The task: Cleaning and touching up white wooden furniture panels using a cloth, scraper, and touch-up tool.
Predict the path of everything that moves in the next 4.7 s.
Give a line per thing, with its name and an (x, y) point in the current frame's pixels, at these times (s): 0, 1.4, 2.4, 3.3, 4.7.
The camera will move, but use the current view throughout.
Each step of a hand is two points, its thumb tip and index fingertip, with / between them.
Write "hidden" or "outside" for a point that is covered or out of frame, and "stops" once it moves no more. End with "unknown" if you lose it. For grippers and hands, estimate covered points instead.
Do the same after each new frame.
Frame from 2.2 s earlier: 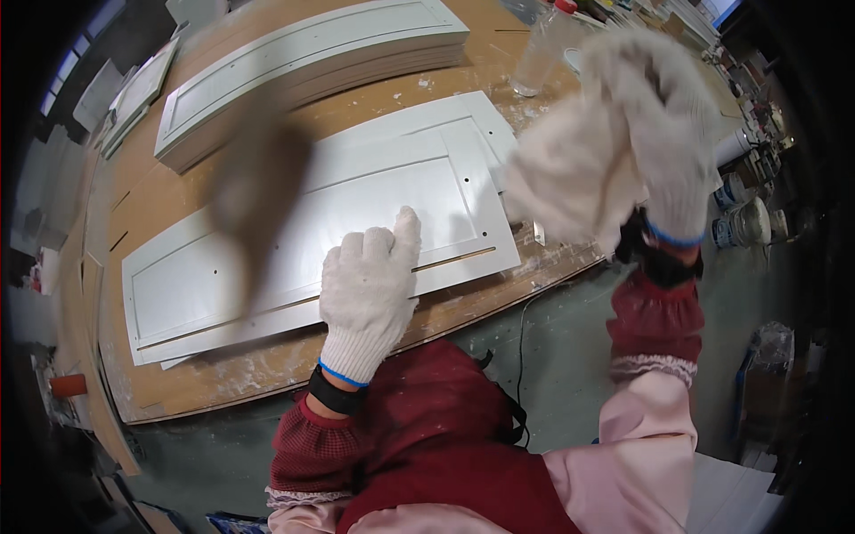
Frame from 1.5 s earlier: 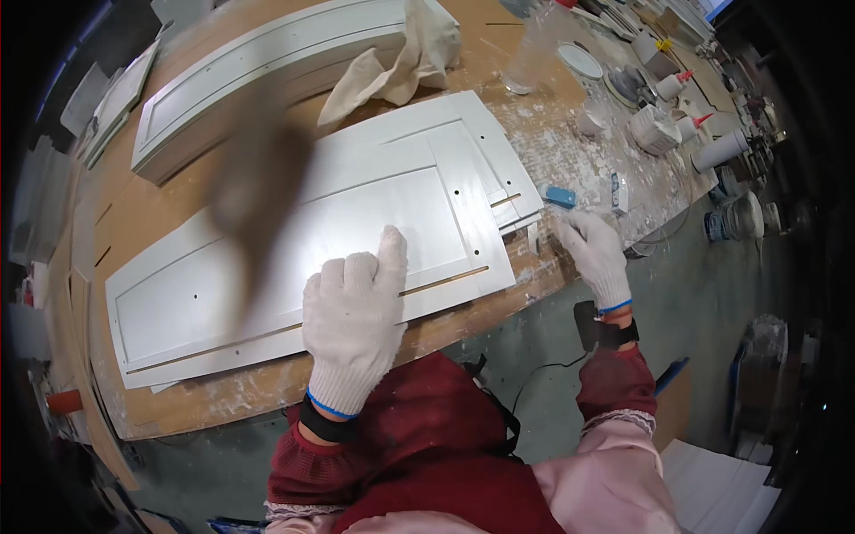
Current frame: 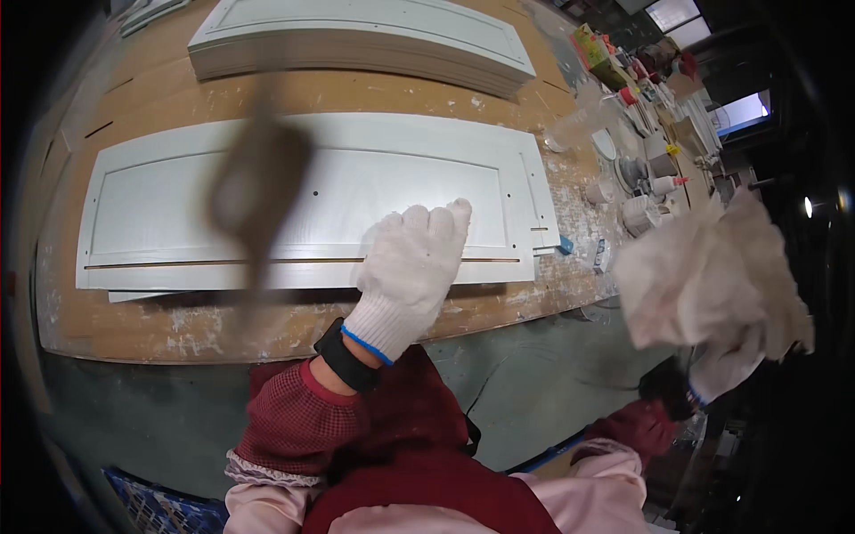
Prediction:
off-white cloth: (708, 278) (549, 292) (531, 248) (517, 241) (492, 371)
white wooden panel: (315, 207) (309, 206) (377, 204) (376, 196) (365, 197)
left hand: (431, 251)/(448, 204) (430, 250)/(450, 204) (414, 247)/(439, 208) (411, 248)/(439, 210) (480, 386)/(479, 328)
right hand: (737, 322)/(749, 310) (571, 268)/(566, 246) (510, 279)/(513, 270) (507, 302)/(497, 283) (503, 336)/(505, 306)

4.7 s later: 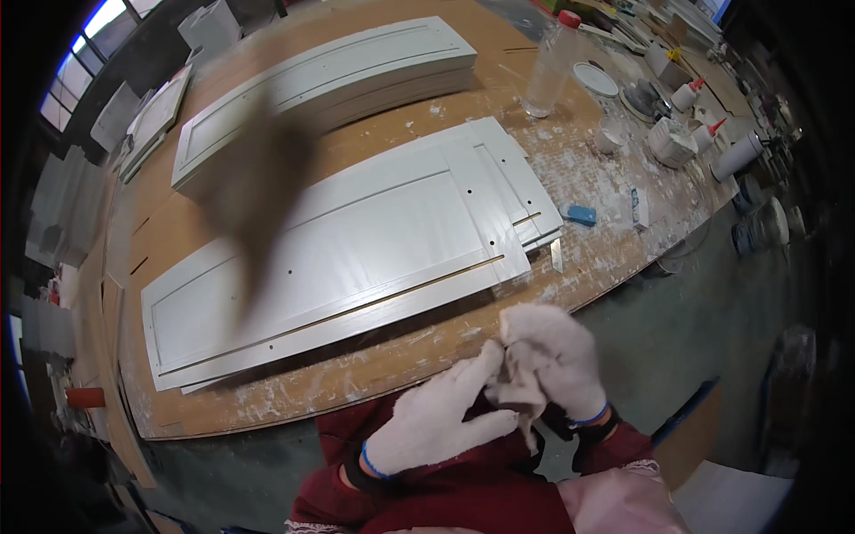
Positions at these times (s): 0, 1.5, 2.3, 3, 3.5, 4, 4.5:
off-white cloth: (518, 387) (506, 299) (565, 325) (514, 80) (433, 91) stops
white wooden panel: (334, 260) (291, 278) (307, 272) (325, 270) (282, 281) (255, 289) (257, 288)
left hand: (500, 408)/(491, 346) (409, 282)/(419, 238) (419, 282)/(424, 241) (399, 299)/(412, 254) (398, 292)/(413, 254) (408, 278)/(410, 239) (425, 266)/(424, 244)
right hand: (524, 347)/(509, 318) (484, 253)/(483, 247) (507, 364)/(498, 356) (507, 26)/outside (588, 220)/(596, 191) (583, 223)/(589, 203) (588, 211)/(597, 185)

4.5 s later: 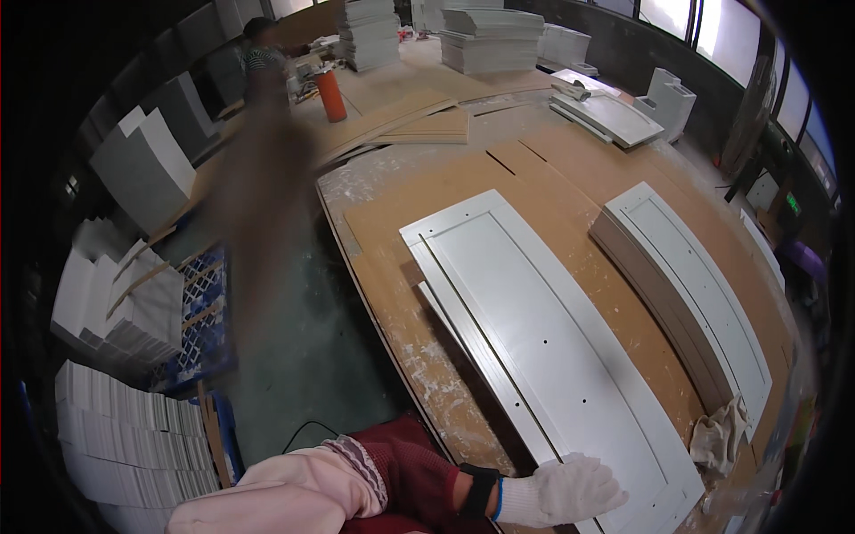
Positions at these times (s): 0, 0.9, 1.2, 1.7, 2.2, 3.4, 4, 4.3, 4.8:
white wooden panel: (550, 354) (572, 367) (572, 385) (575, 431) (577, 429) (572, 415) (570, 409) (564, 400) (569, 408)
left hand: (593, 495)/(611, 489) (601, 492)/(616, 488) (572, 484)/(625, 466) (576, 483)/(600, 473) (571, 493)/(599, 482) (576, 491)/(611, 488) stops

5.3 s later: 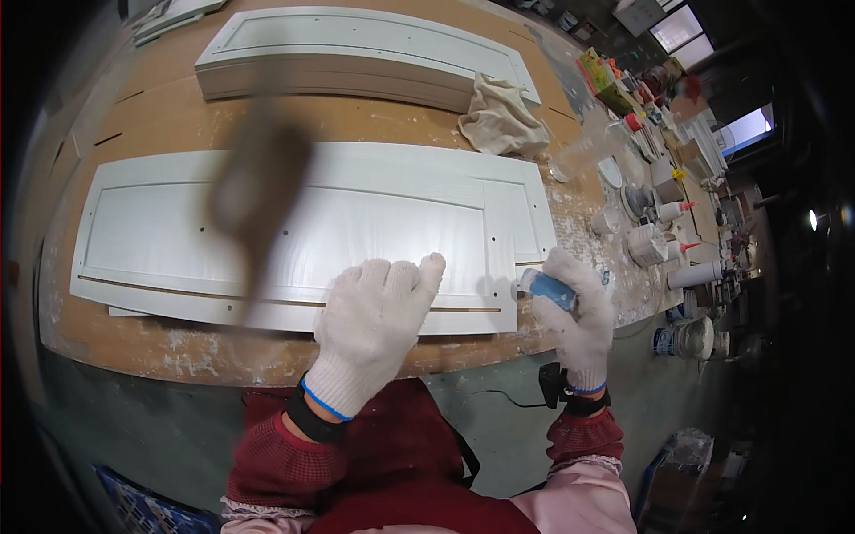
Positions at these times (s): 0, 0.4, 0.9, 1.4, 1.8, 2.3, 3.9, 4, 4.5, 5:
white wooden panel: (297, 243) (303, 253) (309, 253) (310, 255) (312, 252) (311, 252) (318, 250) stops
small blue scraper: (549, 288) (552, 244) (521, 198) (515, 200) (523, 197) (529, 204) (519, 205) (524, 206) (530, 207) (531, 205)
left hand: (401, 298)/(425, 261) (379, 324)/(408, 293) (386, 313)/(406, 278) (384, 315)/(405, 285) (386, 311)/(401, 291) (378, 311)/(396, 292) (392, 309)/(400, 292) (391, 310)/(400, 292) (378, 314)/(395, 295) (372, 324)/(395, 292)
right hand: (539, 301)/(550, 261) (546, 259)/(552, 222) (516, 205)/(511, 174) (512, 208)/(498, 178) (525, 202)/(512, 172) (532, 211)/(517, 183) (522, 216)/(502, 183) (526, 216)/(507, 184) (535, 218)/(517, 186) (538, 217)/(522, 182)

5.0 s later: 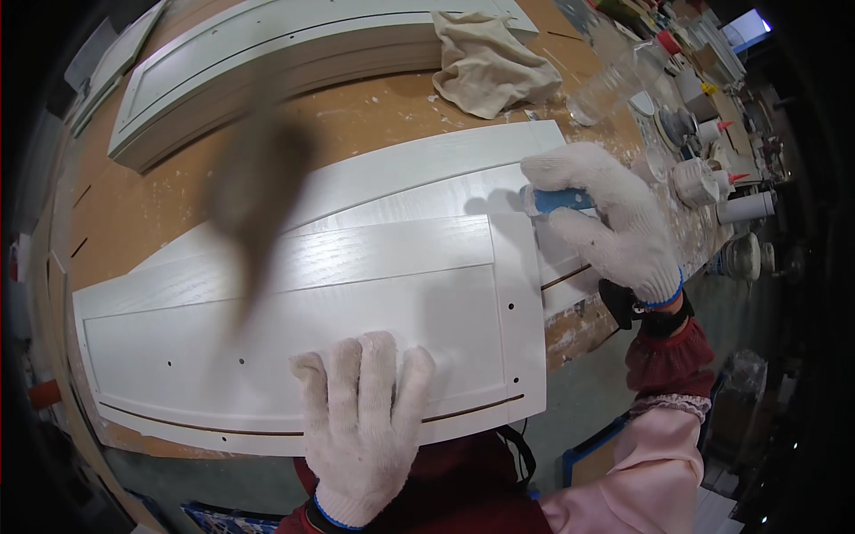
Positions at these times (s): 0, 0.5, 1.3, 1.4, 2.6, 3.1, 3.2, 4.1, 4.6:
off-white cloth: (490, 67) (490, 67) (490, 67) (490, 67) (490, 67) (490, 67) (490, 67) (490, 67) (472, 67)
white wooden panel: (297, 339) (271, 336) (301, 319) (301, 319) (301, 319) (301, 319) (301, 319) (301, 319) (312, 309)
small blue scraper: (558, 200) (620, 267) (530, 425) (518, 421) (470, 435) (463, 439) (452, 438) (310, 480) (368, 456)
left hand: (381, 394)/(396, 359) (400, 359)/(413, 326) outside outside outside outside outside (372, 476)/(345, 459) (386, 422)/(356, 420)
right hand: (571, 214)/(540, 170) (619, 279)/(611, 234) (547, 443)/(538, 385) (540, 441)/(531, 383) (476, 450)/(467, 392) (468, 456)/(457, 398) (466, 455)/(454, 396) (468, 463)/(464, 427) (508, 95)/(496, 56)

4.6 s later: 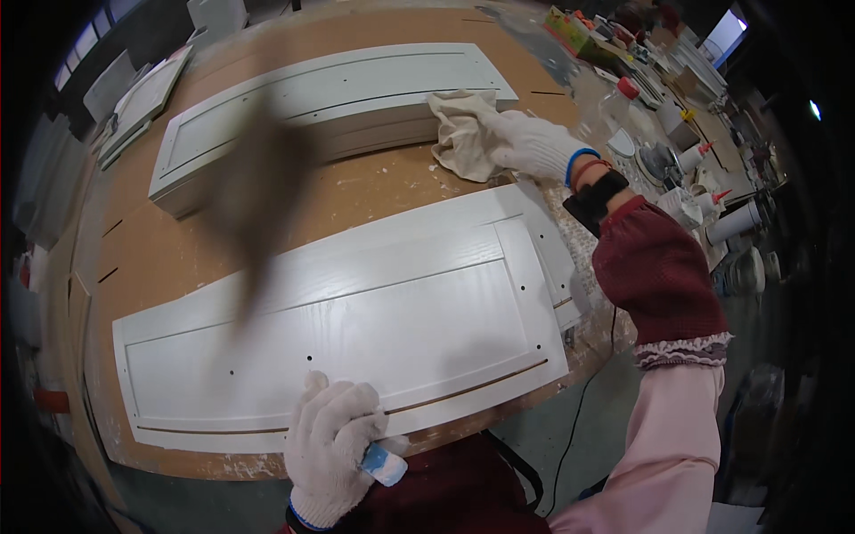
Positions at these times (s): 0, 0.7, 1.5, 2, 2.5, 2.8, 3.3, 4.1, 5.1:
off-white cloth: (464, 133) (491, 156) (486, 109) (361, 97) stops
white wooden panel: (334, 344) (337, 356) (327, 340) (334, 310) (334, 310) (334, 310) (334, 310) (357, 337) (371, 354)
small blue scraper: (382, 465) (393, 471) (396, 451) (415, 464) (411, 499) (380, 499) (351, 493) (653, 317) (639, 208)
left hand: (398, 437)/(372, 431) (383, 437)/(375, 427) (400, 430)/(375, 424) (438, 442)/(416, 439) (450, 509)/(439, 454) (415, 509)/(405, 466) (379, 516)/(341, 464) (371, 411)/(372, 377) (394, 423)/(416, 394)
right hand: (494, 157)/(483, 122) (540, 167)/(526, 153) (516, 109)/(509, 84) (499, 442)/(487, 400) (423, 508)/(408, 482) (405, 495)/(391, 475) (372, 497)/(339, 470) (646, 332)/(656, 297) (634, 208)/(633, 199)

